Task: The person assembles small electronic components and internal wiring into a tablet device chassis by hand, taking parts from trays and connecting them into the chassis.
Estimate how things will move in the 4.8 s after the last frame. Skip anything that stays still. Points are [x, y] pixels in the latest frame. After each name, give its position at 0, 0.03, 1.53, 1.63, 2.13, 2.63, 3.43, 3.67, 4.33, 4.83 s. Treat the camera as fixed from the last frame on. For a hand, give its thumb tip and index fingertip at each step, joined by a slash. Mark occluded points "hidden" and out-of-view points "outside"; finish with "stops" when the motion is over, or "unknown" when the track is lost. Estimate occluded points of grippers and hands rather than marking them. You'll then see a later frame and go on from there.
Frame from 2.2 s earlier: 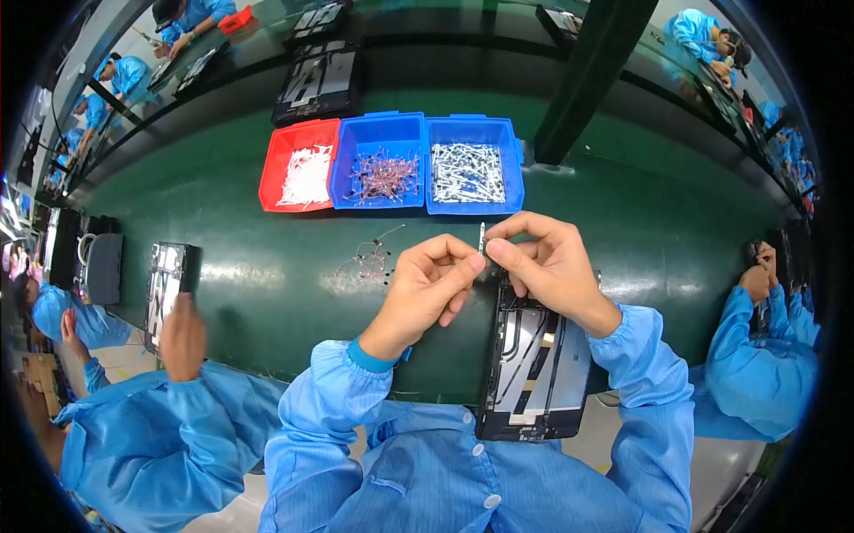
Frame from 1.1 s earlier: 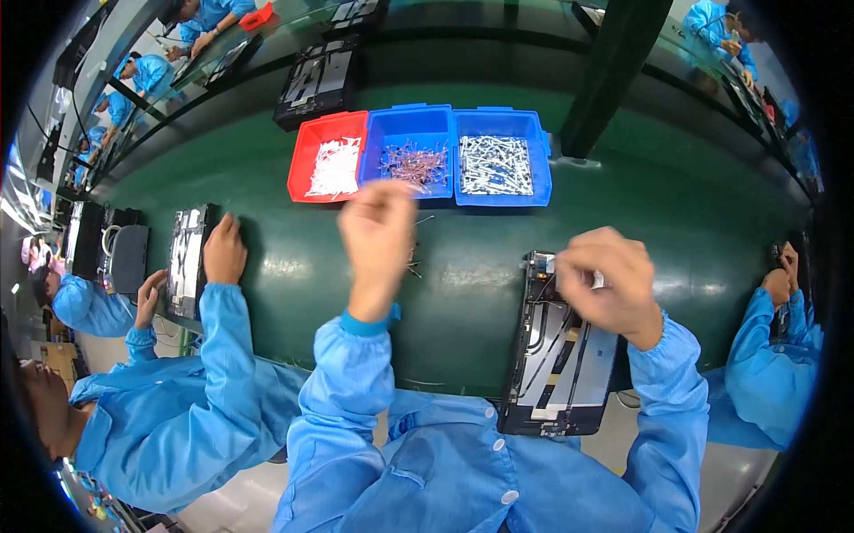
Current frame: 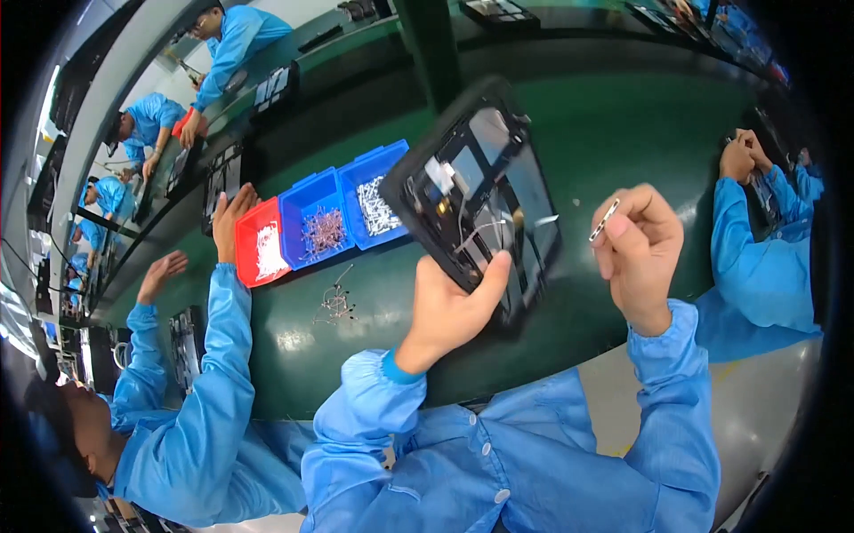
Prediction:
black tablet chassis: [474, 200] [466, 184] [461, 192] [463, 191] [463, 193] [472, 197] [469, 191] [473, 193] [547, 238] [624, 171]
small white button strip: [604, 220] [606, 212] [490, 237] [492, 237] [492, 238] [502, 244] [493, 236] [499, 237] hidden hidden
left hand: [505, 267]/[502, 268] [503, 255]/[498, 256] [483, 251]/[461, 206] [484, 250]/[461, 204] [485, 253]/[475, 220] [488, 249]/[461, 203] [488, 246]/[454, 194] [493, 251]/[458, 195] [530, 252]/[533, 251] [339, 285]/[333, 281]
right hand: [609, 224]/[607, 229] [613, 212]/[608, 218] [496, 234]/[504, 234] [497, 236]/[506, 236] [497, 235]/[503, 230] [505, 220]/[503, 196] [503, 251]/[497, 179] [505, 265]/[502, 180] [644, 272]/[620, 272] [685, 216]/[675, 217]

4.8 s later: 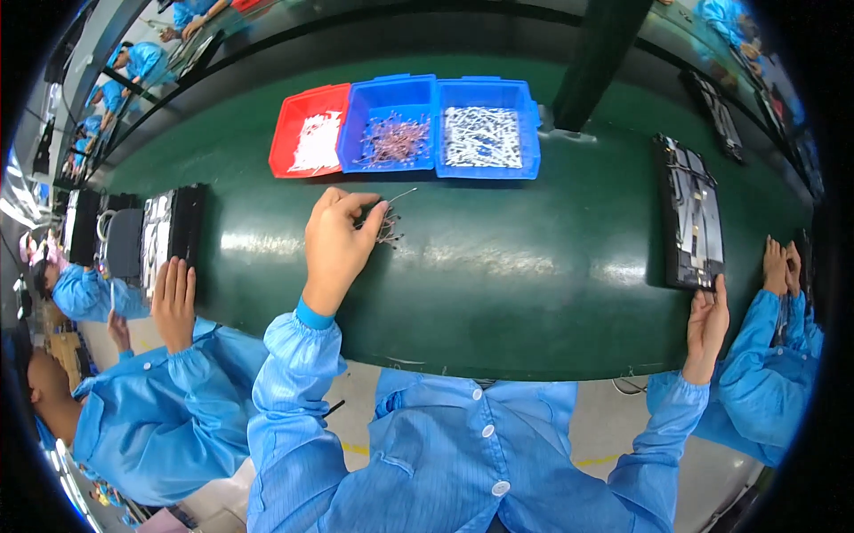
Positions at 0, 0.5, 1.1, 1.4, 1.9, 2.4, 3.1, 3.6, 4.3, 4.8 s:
black tablet chassis: [715, 116] [715, 116] [697, 103] [688, 87] [693, 104] [571, 299] [561, 306] [551, 322] stops
thin wire with small component: [398, 196] [395, 206] [556, 274] [567, 282] [554, 270] [537, 273] [569, 291] [522, 295] [525, 273] [508, 273]
left hand: [381, 208]/[374, 201] [379, 207]/[375, 204] [543, 259]/[544, 249] [554, 268]/[561, 259] [542, 261]/[546, 251] [522, 279]/[526, 265] [556, 301]/[559, 291] [514, 301]/[518, 286] [493, 287]/[505, 250] [497, 276]/[492, 272]
right hand: [722, 281]/[713, 277] [683, 263]/[707, 245] [715, 127]/[710, 131] [704, 105]/[702, 115] [726, 145]/[723, 145] [585, 413]/[560, 423] [580, 223]/[597, 210] [552, 294]/[568, 252] [537, 290]/[540, 280] [528, 284]/[531, 278]

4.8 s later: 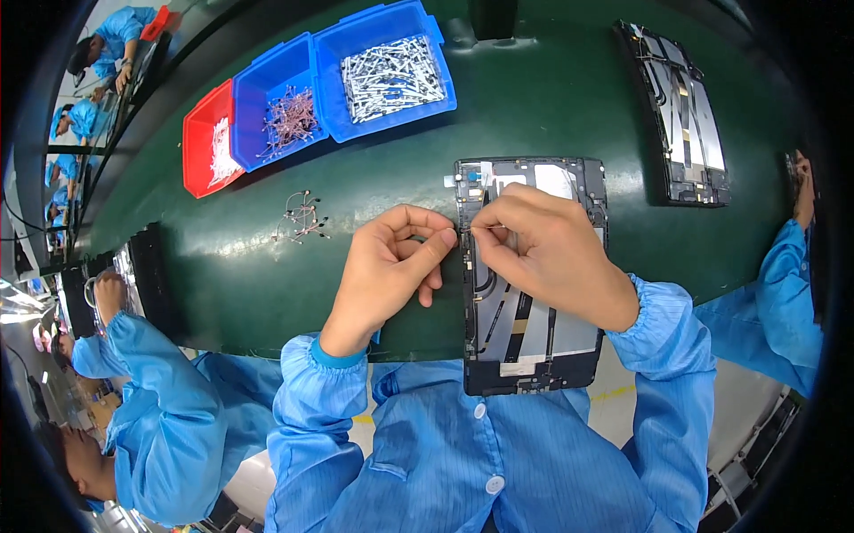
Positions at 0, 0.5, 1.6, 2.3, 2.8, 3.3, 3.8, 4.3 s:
small white button strip: hidden hidden hidden hidden [378, 76] [427, 165] [442, 173] [441, 213]
left hand: [450, 237]/[448, 231] [453, 235]/[448, 235] [461, 233]/[451, 224] [457, 215]/[448, 202] [415, 176]/[411, 174] [416, 184]/[430, 192] [437, 192]/[441, 189] [422, 196]/[428, 209]
right hand: [489, 242]/[491, 234] [487, 240]/[484, 230] [502, 243]/[511, 234] [390, 94]/[393, 81] [383, 72]/[387, 65] [431, 165]/[431, 169] [450, 177]/[450, 177] [462, 222]/[459, 208]

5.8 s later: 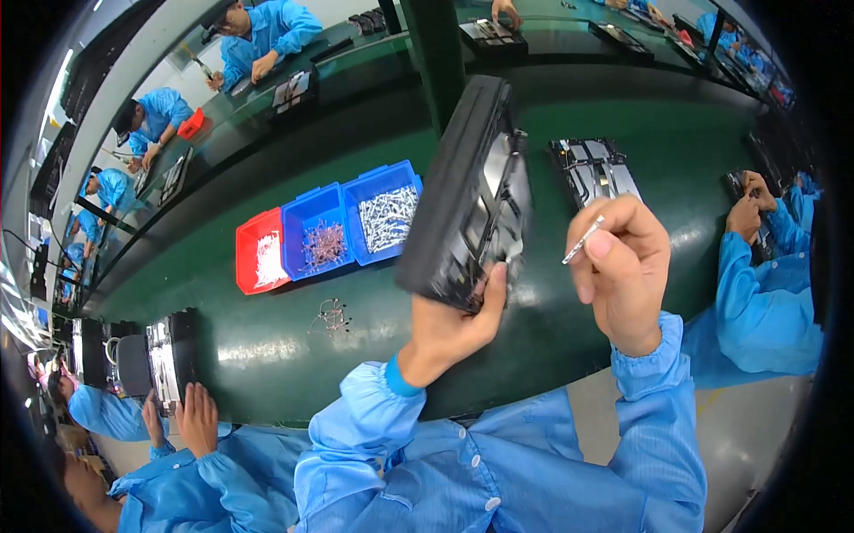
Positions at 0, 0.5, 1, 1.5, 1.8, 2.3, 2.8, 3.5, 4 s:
black tablet chassis: [467, 197] [462, 217] [469, 221] [473, 224] [467, 221] [478, 224] [476, 220] [436, 206] [596, 215]
small white button strip: [583, 240] [491, 261] [493, 269] [500, 271] [492, 270] [507, 275] [501, 268] hidden hidden
left hand: [500, 277]/[490, 264] [483, 271]/[471, 245] [484, 278]/[472, 244] [481, 278]/[467, 237] [483, 272]/[471, 240] [485, 272]/[458, 227] [482, 274]/[456, 225] [468, 267]/[460, 256] [512, 315]/[482, 275]
right hand: [590, 238]/[587, 241] [498, 260]/[506, 258] [500, 268]/[507, 268] [507, 268]/[512, 273] [501, 259]/[502, 252] [510, 251]/[506, 228] [505, 269]/[499, 215] [595, 221]/[590, 193] [658, 261]/[644, 257]

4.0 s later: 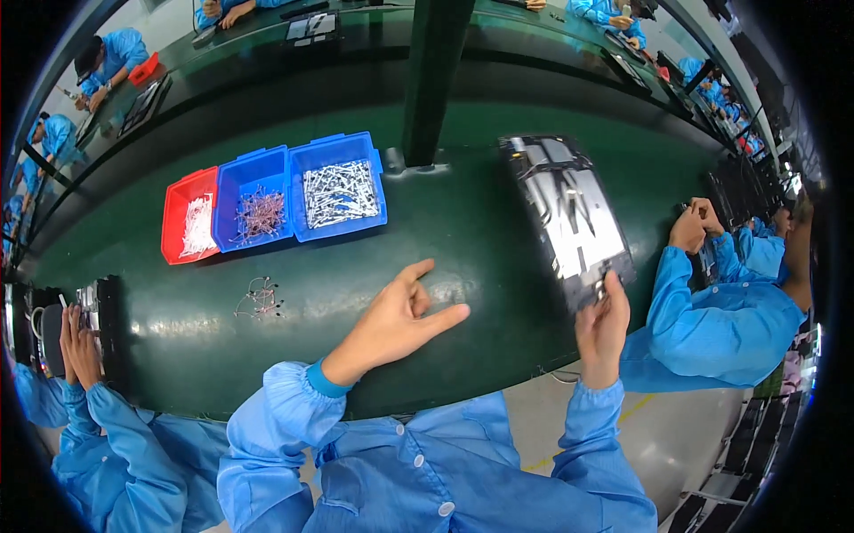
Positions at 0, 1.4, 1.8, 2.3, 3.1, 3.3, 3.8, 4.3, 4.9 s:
black tablet chassis: [570, 220] [481, 95] stops
thin wire with small component: hidden hidden [247, 274] [411, 277] [416, 283] [415, 284] [417, 284] [421, 279] [445, 293]
left hand: [461, 312]/[427, 266] [244, 297]/[241, 293] [237, 272]/[238, 273] [405, 280]/[404, 271] [405, 291]/[411, 280] [405, 291]/[409, 279] [407, 291]/[411, 281] [396, 280]/[395, 275] [425, 294]/[422, 287]
right hand: [611, 273]/[596, 267] [533, 132]/[525, 132] [520, 180]/[518, 171] [421, 290]/[411, 274] [427, 291]/[428, 284] [425, 294]/[426, 286] [425, 290]/[428, 286] [447, 277]/[453, 273] [623, 156]/[632, 156]

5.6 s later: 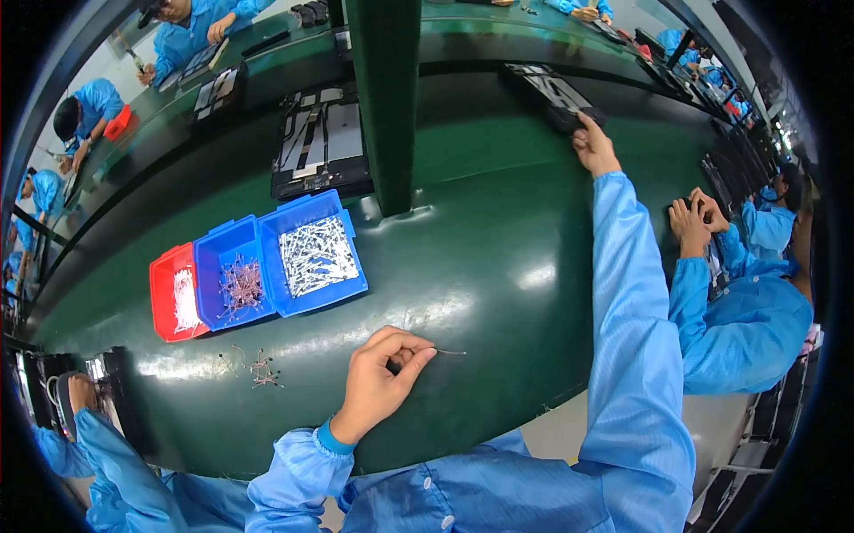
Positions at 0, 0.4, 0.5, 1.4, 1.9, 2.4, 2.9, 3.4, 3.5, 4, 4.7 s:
black tablet chassis: [554, 96] [536, 161] [521, 211] [447, 386] [444, 402] stops
thin wire with small component: [451, 352] [442, 354] [436, 352] [436, 359] [399, 398] [396, 395] [387, 375] stops
left hand: [428, 353]/[426, 348] [419, 354]/[417, 348] [416, 354]/[414, 348] [429, 371]/[424, 363] [386, 398]/[382, 390] [381, 397]/[378, 387] [376, 375]/[377, 373] [378, 378]/[376, 374] stops
right hand: [580, 112]/[581, 122] [524, 198]/[520, 200] [513, 277]/[504, 265] [466, 314]/[476, 282] [425, 413]/[417, 374] [413, 398]/[411, 391] [409, 380]/[408, 373] [407, 385]/[407, 377] stops

